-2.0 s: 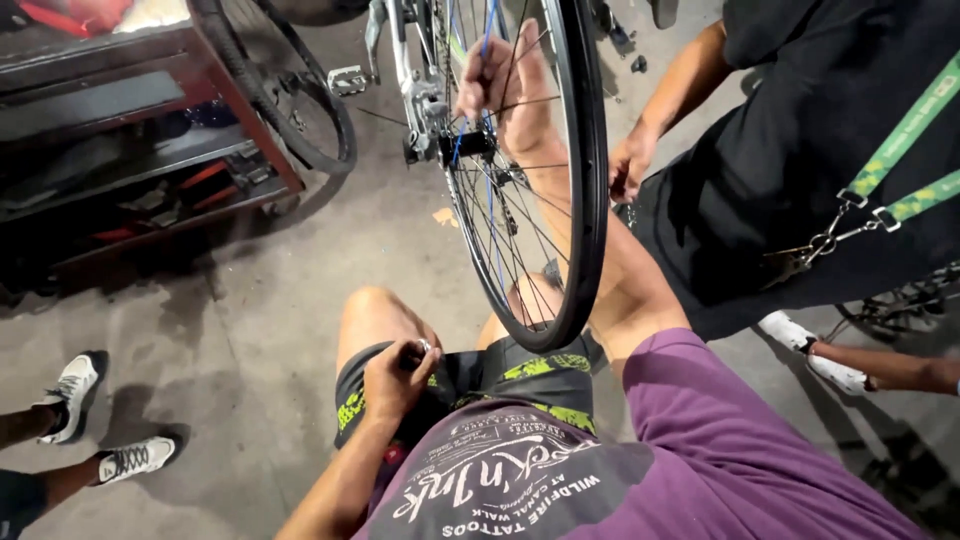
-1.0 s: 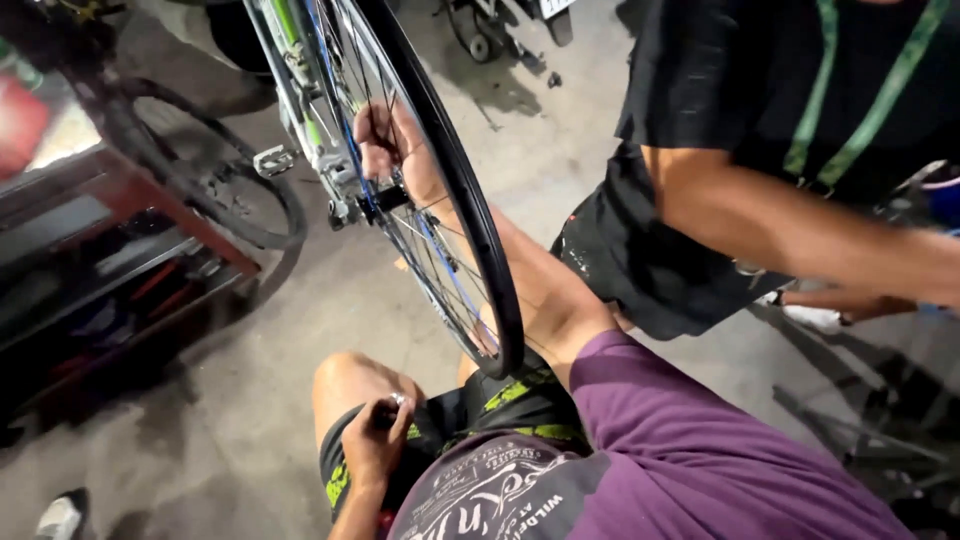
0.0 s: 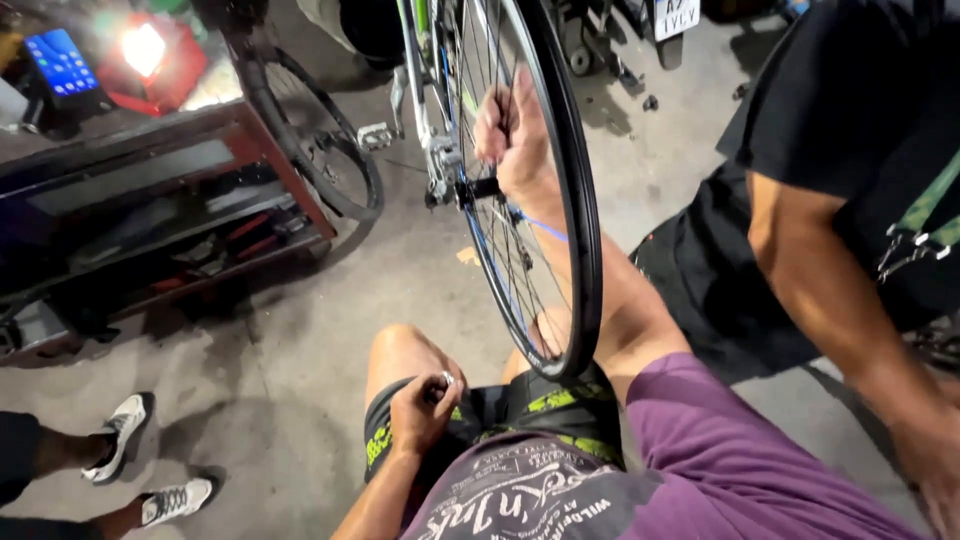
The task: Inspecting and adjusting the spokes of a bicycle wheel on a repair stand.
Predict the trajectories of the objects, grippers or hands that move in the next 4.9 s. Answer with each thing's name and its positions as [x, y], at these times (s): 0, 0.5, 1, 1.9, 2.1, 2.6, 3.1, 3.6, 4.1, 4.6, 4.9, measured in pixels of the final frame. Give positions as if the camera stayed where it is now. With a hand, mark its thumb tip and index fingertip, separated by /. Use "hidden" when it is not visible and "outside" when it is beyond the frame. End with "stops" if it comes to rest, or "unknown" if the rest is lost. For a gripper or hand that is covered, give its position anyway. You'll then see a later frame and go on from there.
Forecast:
right hand: [525, 82]/[494, 130] [546, 108]/[481, 143] [547, 89]/[506, 94] [562, 121]/[526, 112] [547, 121]/[488, 156] [550, 102]/[515, 92] [538, 101]/[487, 143] [537, 109]/[489, 136] [552, 122]/[518, 134] [538, 93]/[498, 145] [539, 77]/[485, 109]

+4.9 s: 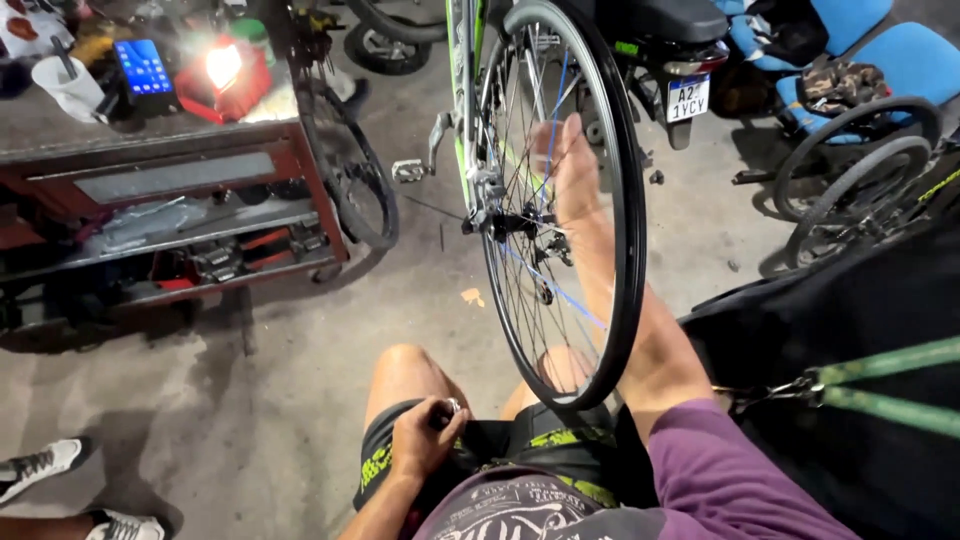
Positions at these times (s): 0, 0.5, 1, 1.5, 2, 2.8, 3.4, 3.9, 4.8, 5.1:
black bicycle wheel with blue-marked spokes: [525, 222] [526, 219] [528, 222] [526, 224] [523, 219] [539, 217] [526, 222] [516, 226] [496, 227] [525, 221]
round silver spoke wrench: [451, 407] [454, 404] [450, 404] [452, 406] [450, 405] [456, 407] [467, 413] [451, 412] [454, 361] [446, 375]
left hand: [464, 412]/[451, 420] [468, 411]/[456, 417] [465, 411]/[452, 417] [467, 413]/[455, 418] [464, 413]/[451, 420] [467, 412]/[454, 417] [478, 419]/[467, 422] [457, 417]/[450, 420] [473, 364]/[460, 367] [456, 385]/[446, 391]
right hand: [584, 121]/[531, 142] [576, 133]/[537, 170] [603, 145]/[569, 156] [573, 138]/[545, 193] [584, 180]/[528, 184] [604, 180]/[588, 178] [541, 329]/[529, 328] [546, 325]/[538, 344] [539, 345]/[528, 337] [548, 338]/[537, 346]

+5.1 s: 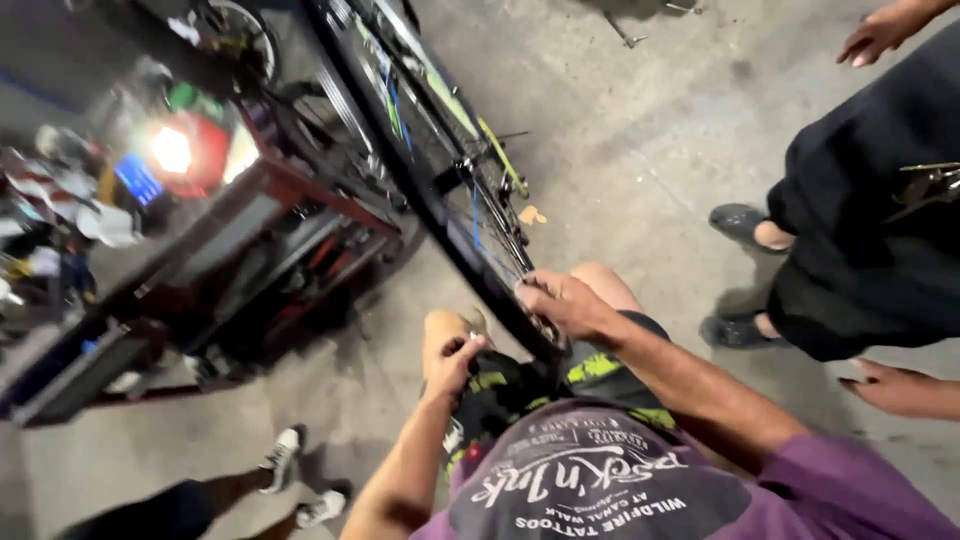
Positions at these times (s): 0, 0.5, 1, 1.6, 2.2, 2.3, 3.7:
black bicycle wheel with blue-marked spokes: [450, 177] [490, 153] [471, 161] [527, 177] [539, 191] [542, 193] [507, 138]
round silver spoke wrench: [471, 339] [477, 355] [474, 358] [478, 357] stops
left hand: [483, 345]/[477, 353] [493, 363]/[482, 362] [487, 365]/[477, 364] [490, 364]/[481, 363] [492, 362]/[482, 360] stops
right hand: [521, 291]/[519, 298] [574, 288]/[568, 274] [596, 258]/[554, 263] [562, 272]/[549, 271] [558, 275]/[546, 263] [560, 273]/[544, 262] [554, 252]/[544, 254]

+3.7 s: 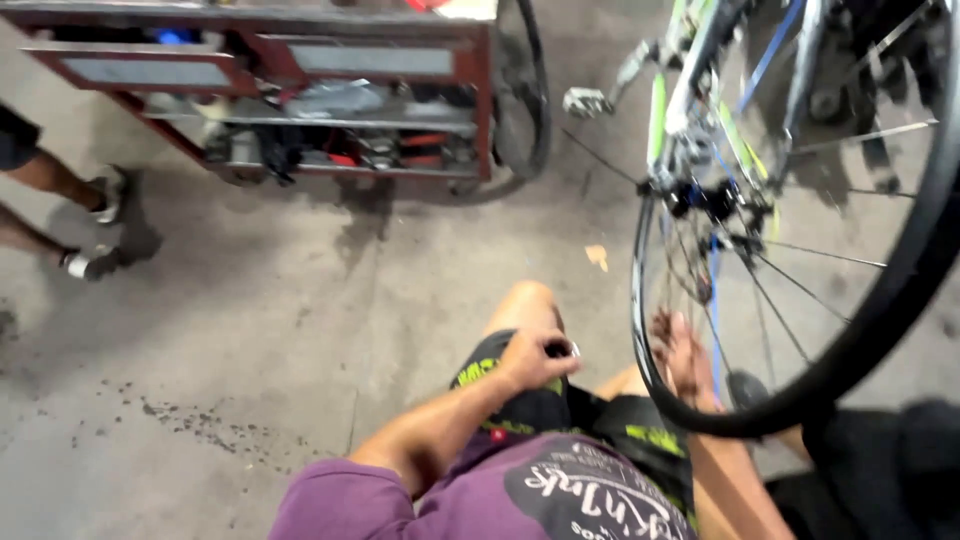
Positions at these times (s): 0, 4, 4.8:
round silver spoke wrench: [570, 349] hidden [956, 265]
smartphone in black flip case: hidden outside [503, 76]
left hand: [579, 362]/[570, 351] outside [419, 136]/[431, 127]

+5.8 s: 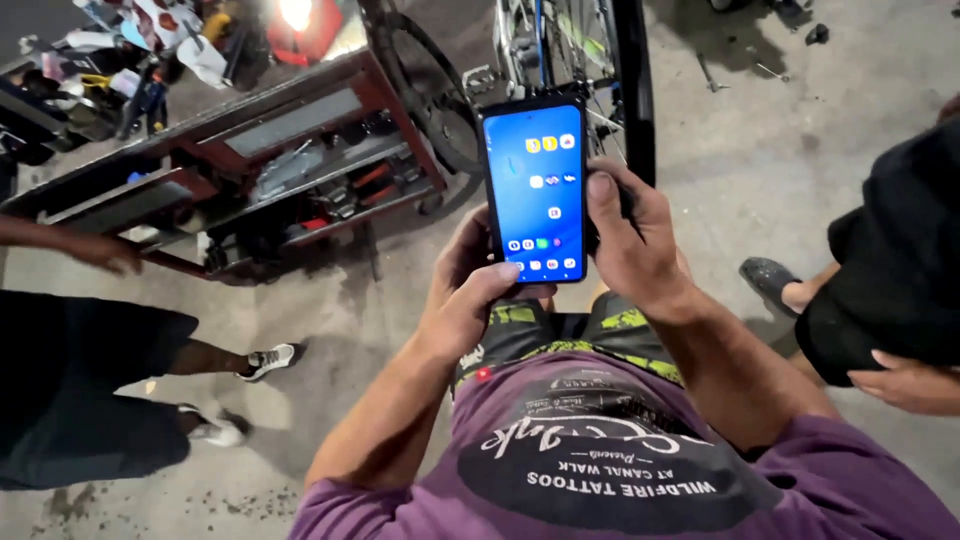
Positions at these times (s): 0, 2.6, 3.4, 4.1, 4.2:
smartphone in black flip case: [537, 192] [320, 245] [519, 142] [492, 128] [484, 140]
left hand: [515, 267]/[519, 204] [368, 236]/[378, 223] [485, 193]/[488, 167] [481, 172]/[489, 154] [476, 174]/[485, 164]
right hand: [599, 176]/[571, 191] outside [716, 247]/[716, 249] [663, 282]/[665, 290] [667, 285]/[668, 289]

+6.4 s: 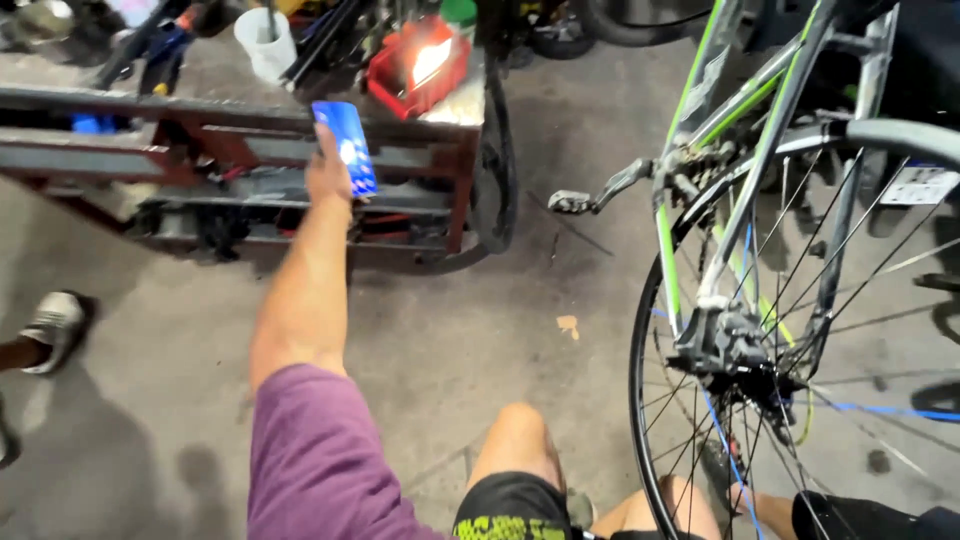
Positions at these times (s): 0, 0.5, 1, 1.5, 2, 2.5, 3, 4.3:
black bicycle wheel with blue-marked spokes: [758, 382] [758, 382] [785, 382] [862, 465] [806, 432] [780, 410] [763, 399] [711, 363]
round silver spoke wrench: hidden hidden hidden hidden hidden hidden outside [580, 516]
smartphone in black flip case: [345, 148] [328, 41] [349, 33] [367, 67] stops
left hand: [323, 124]/[334, 151] [293, 43]/[317, 61] [361, 73]/[345, 39] [521, 389]/[529, 399] outside outside outside [587, 537]/[580, 524]

